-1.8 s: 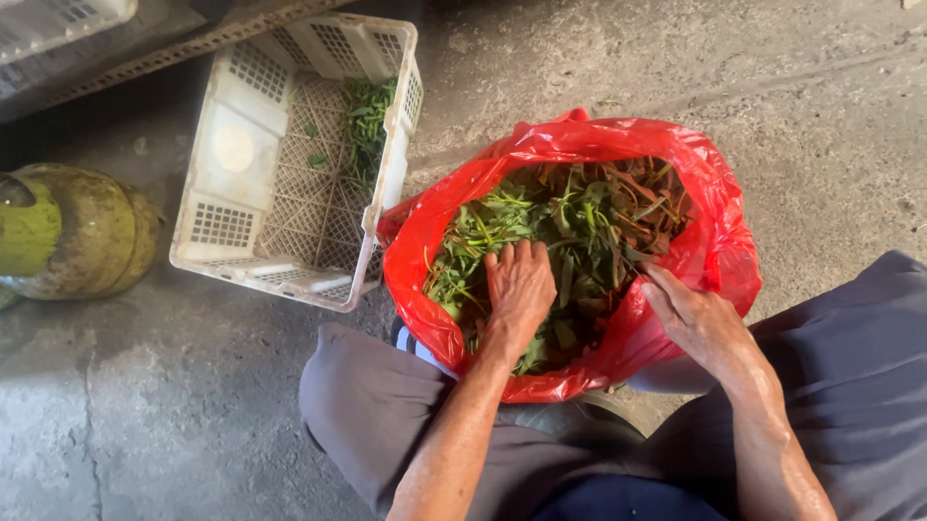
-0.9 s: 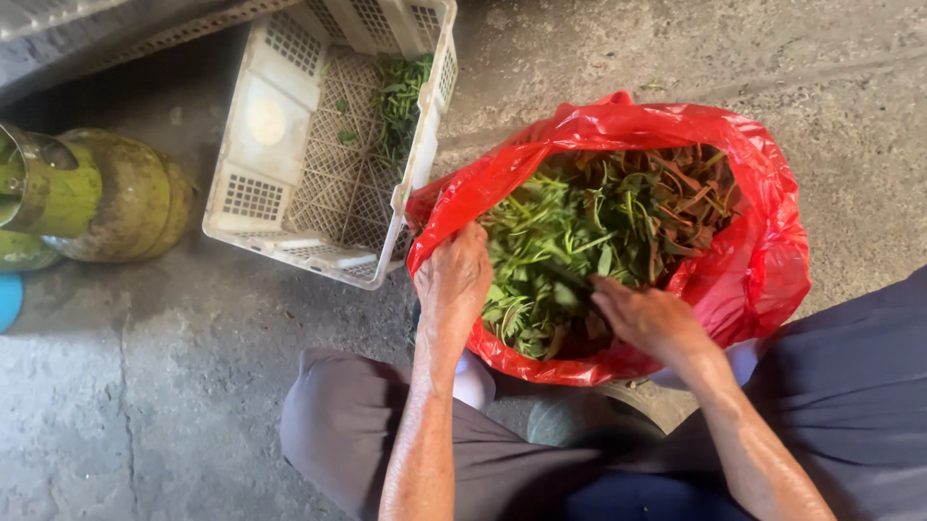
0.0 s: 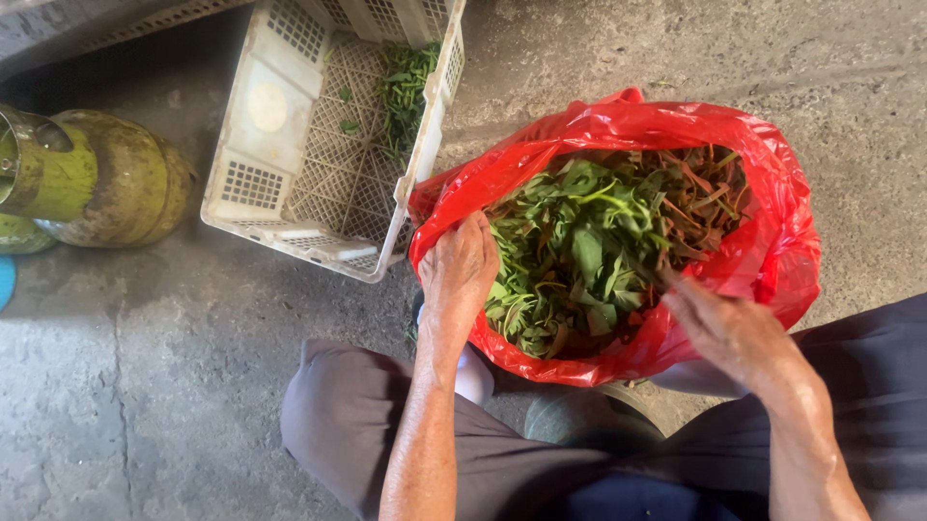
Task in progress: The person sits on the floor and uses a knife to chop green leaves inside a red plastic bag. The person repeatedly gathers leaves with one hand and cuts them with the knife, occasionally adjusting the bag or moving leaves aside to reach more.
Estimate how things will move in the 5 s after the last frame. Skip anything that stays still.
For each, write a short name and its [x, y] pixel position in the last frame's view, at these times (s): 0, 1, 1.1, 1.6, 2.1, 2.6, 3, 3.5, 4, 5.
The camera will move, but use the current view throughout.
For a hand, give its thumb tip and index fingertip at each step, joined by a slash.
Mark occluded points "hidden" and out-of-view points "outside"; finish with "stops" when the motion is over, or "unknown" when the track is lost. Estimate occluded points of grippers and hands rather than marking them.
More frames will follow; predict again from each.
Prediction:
dark-bladed knife: [666, 272] [649, 277] [654, 280] [654, 295] [662, 278] [655, 285] [639, 301] [673, 272] [648, 287] [637, 284]
left hand: [482, 220]/[480, 219] [538, 271]/[530, 271] [552, 279]/[543, 281] [568, 268]/[577, 269] [586, 268]/[604, 227] [609, 265]/[634, 176] [594, 282]/[621, 192] [557, 272]/[577, 207] [610, 257]/[611, 277] [600, 249]/[608, 254]
right hand: [669, 312]/[665, 276] [664, 305]/[655, 272] [671, 299]/[651, 273] [672, 302]/[638, 274] [681, 287]/[645, 258] [673, 300]/[650, 253] [660, 314]/[625, 277] [690, 287]/[660, 252] [657, 312]/[651, 267] [648, 315]/[633, 272]

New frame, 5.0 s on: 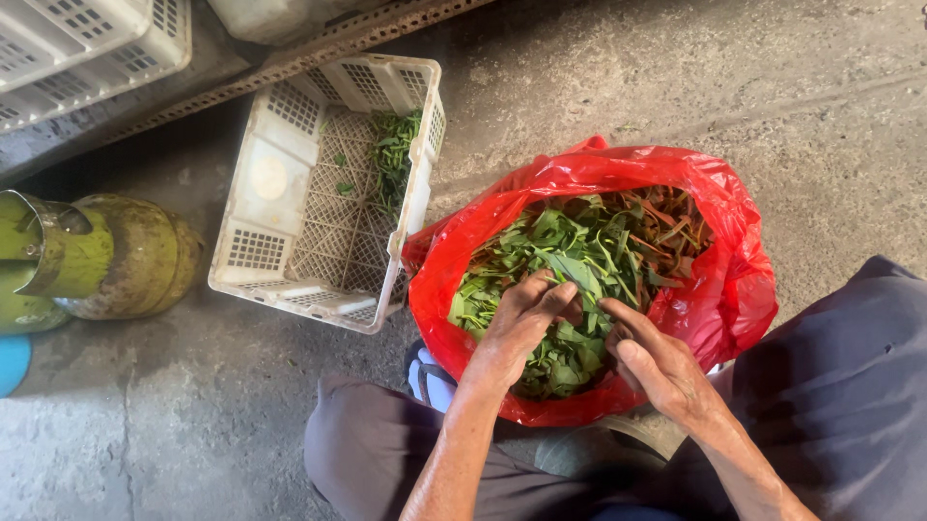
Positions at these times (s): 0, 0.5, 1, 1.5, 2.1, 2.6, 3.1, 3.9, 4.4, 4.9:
dark-bladed knife: [611, 316] [607, 310] [607, 314] [606, 326] [609, 323] [618, 304] [626, 288] hidden hidden hidden
pile of green leaves: [550, 287] [545, 286] [544, 284] [541, 283] [545, 281] [552, 284] [551, 293] [549, 299] [546, 305] [556, 307]
left hand: [571, 287]/[581, 290] [581, 295]/[583, 314] [577, 292]/[577, 312] [580, 303]/[577, 316] [594, 331]/[595, 352] [548, 327]/[539, 343] [490, 289]/[480, 292] [478, 270]/[472, 256] [469, 260]/[460, 238] [486, 268]/[479, 247]
right hand: [624, 344]/[608, 304] [620, 335]/[607, 302] [617, 332]/[608, 301] [619, 340]/[607, 300] [615, 334]/[603, 300] [602, 337]/[599, 293] [632, 318]/[633, 281] [586, 390]/[546, 341] [621, 416]/[581, 377] [686, 326]/[689, 294]

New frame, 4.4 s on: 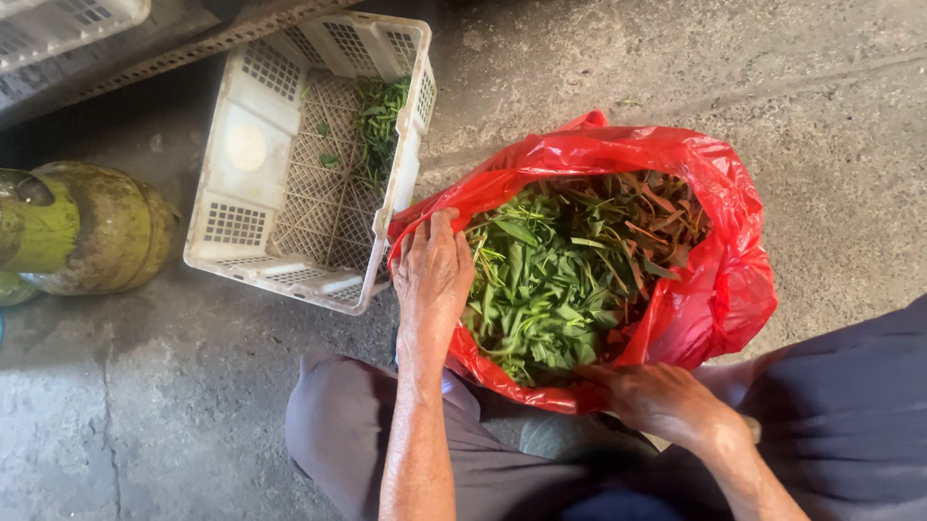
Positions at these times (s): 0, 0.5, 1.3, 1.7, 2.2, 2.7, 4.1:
dark-bladed knife: hidden hidden hidden [589, 344] [618, 313] [642, 299] [607, 289]
left hand: [461, 235]/[452, 211] [479, 243]/[471, 221] [498, 249]/[497, 228] [479, 251]/[485, 231] [489, 244]/[492, 231] [528, 265]/[519, 269] [534, 328]/[533, 317]
right hand: [614, 394]/[575, 355] [683, 305]/[687, 272] [572, 379]/[524, 327] [629, 379]/[595, 332] [635, 343]/[622, 304] [648, 303]/[629, 276] [620, 325]/[609, 286]

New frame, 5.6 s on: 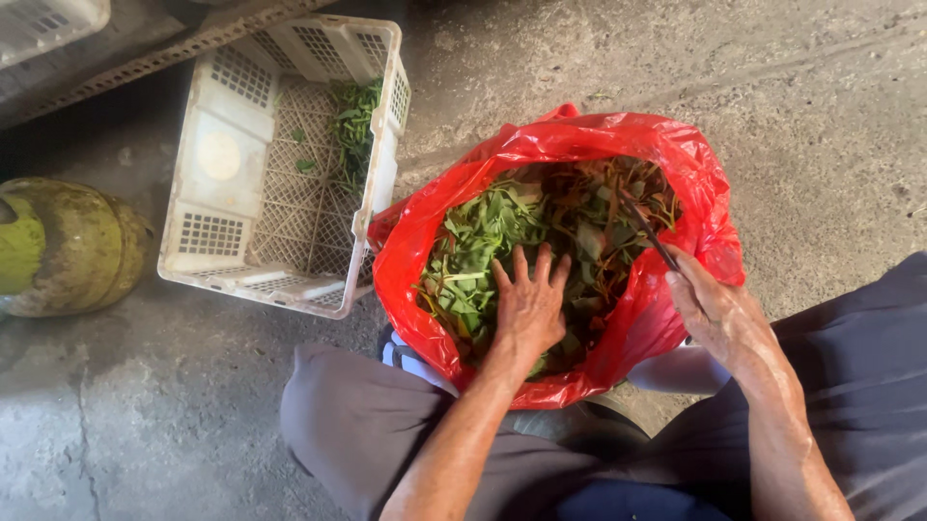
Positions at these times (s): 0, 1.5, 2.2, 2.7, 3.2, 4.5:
dark-bladed knife: [665, 255] [639, 267] [634, 282] [603, 288] [653, 266] [652, 273]
pile of green leaves: [492, 260] [509, 281] [515, 284] [529, 293] stops
left hand: [555, 313]/[561, 255] [475, 269]/[485, 268] [479, 267]/[495, 275] [519, 288]/[513, 279] [513, 287]/[515, 278] [517, 252]/[520, 245]
right hand: [671, 282]/[671, 253] [647, 291]/[644, 256] [639, 293]/[624, 261] [595, 295]/[580, 289] [637, 279]/[621, 264] [642, 286]/[642, 252]

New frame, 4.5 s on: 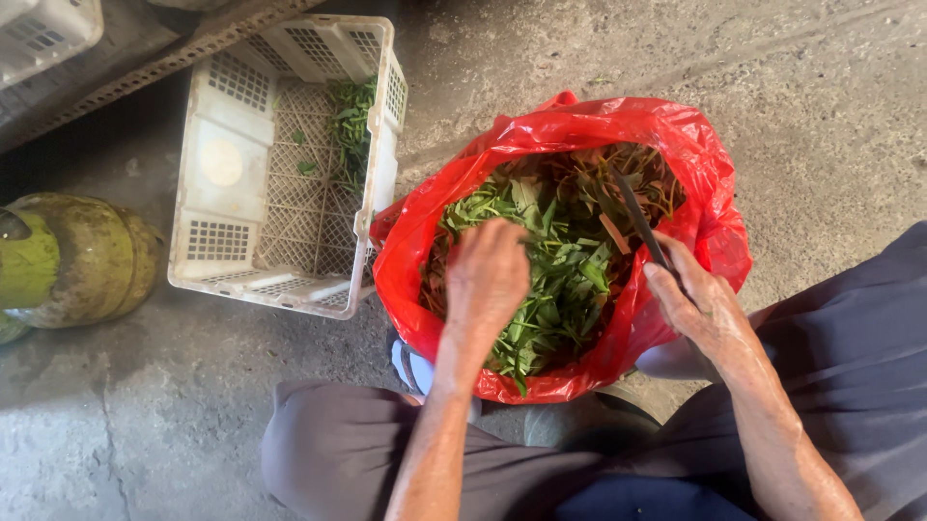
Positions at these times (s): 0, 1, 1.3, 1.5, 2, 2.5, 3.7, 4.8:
dark-bladed knife: [658, 258] [653, 279] [666, 270] [662, 270] [638, 279] [583, 294] [591, 301] [603, 289]
pile of green leaves: [536, 282] [537, 278] [523, 264] [520, 263] [526, 274] [533, 267] [528, 265] [523, 265]
left hand: [520, 243]/[522, 235] [497, 247]/[487, 217] [549, 277]/[537, 269] [543, 284]/[536, 282] [534, 267]/[531, 257] [509, 274]/[503, 281] [522, 257]/[529, 259] [561, 259]/[570, 277]
right hand: [647, 271]/[647, 237] [664, 314]/[657, 273] [664, 294]/[660, 257] [659, 286]/[653, 256] [648, 283]/[630, 262] [592, 315]/[585, 287] [612, 328]/[598, 280] [609, 311]/[603, 266]

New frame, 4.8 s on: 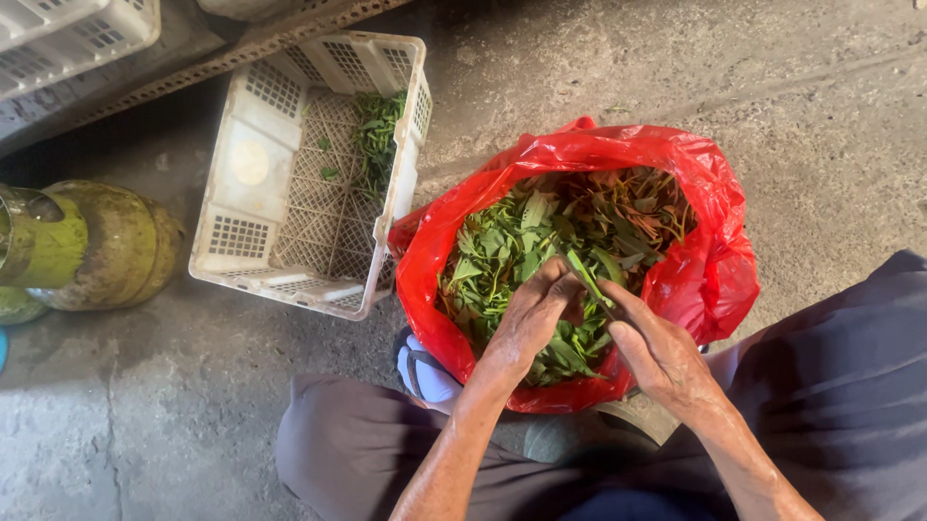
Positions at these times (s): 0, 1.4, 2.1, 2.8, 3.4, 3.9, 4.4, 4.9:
dark-bladed knife: [611, 307] [598, 272] [548, 337] [637, 263] [630, 291] [633, 292] [640, 284] [640, 281]
left hand: [574, 274]/[580, 292] [495, 261]/[489, 266] [477, 253]/[474, 256] [508, 310]/[505, 300] [534, 291]/[526, 281] [526, 281]/[533, 276] [535, 285]/[529, 290] [554, 300]/[545, 295]
right hand: [616, 328]/[611, 284] [609, 301]/[601, 266] [574, 352]/[560, 321] [647, 279]/[649, 255] [642, 292]/[617, 271] [645, 291]/[615, 272] [650, 285]/[629, 263] [652, 284]/[630, 262]

